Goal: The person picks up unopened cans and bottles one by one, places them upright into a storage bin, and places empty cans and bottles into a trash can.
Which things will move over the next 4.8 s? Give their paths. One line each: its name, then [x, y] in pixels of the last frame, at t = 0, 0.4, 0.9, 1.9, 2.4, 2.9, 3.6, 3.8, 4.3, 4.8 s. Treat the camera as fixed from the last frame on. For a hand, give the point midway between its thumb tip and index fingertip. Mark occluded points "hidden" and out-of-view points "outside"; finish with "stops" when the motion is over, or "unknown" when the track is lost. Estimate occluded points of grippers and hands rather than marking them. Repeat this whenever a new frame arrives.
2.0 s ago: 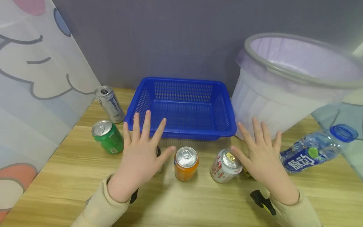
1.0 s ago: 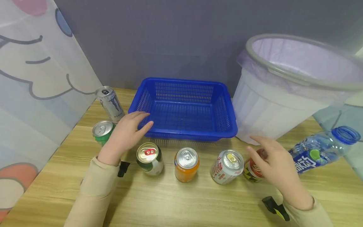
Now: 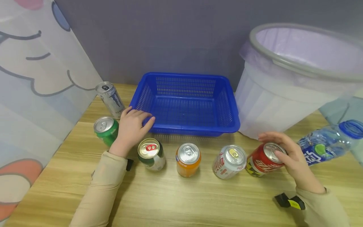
right hand: [271, 142] [277, 145] [274, 153] [267, 158] [265, 159] stops

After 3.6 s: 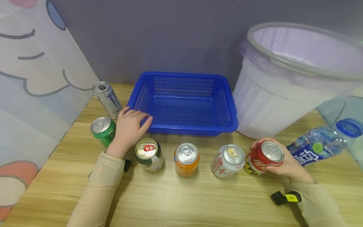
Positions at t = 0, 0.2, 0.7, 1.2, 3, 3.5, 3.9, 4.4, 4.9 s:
red Coca-Cola can: [264, 158] [264, 158] [263, 159] [263, 158] [268, 141] [264, 135] [259, 128] [252, 121] [241, 111]
right hand: [263, 157] [263, 157] [262, 158] [262, 158] [268, 141] [263, 135] [257, 127] [249, 118] [241, 105]

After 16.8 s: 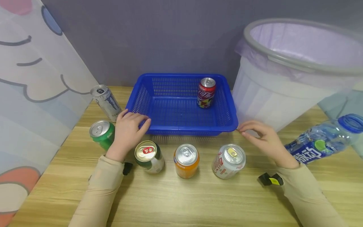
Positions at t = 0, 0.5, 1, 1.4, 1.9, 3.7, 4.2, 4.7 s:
right hand: [244, 135] [239, 150] [236, 160] [235, 160] [232, 161] [226, 165] stops

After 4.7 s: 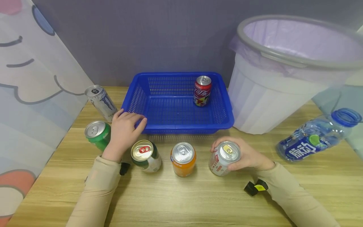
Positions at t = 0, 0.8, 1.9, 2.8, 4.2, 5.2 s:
silver Coca-Cola can: [224, 158] [224, 158] [232, 153] [233, 147] [228, 131] [224, 115]
right hand: [221, 161] [222, 161] [229, 156] [231, 148] [228, 124] [230, 101]

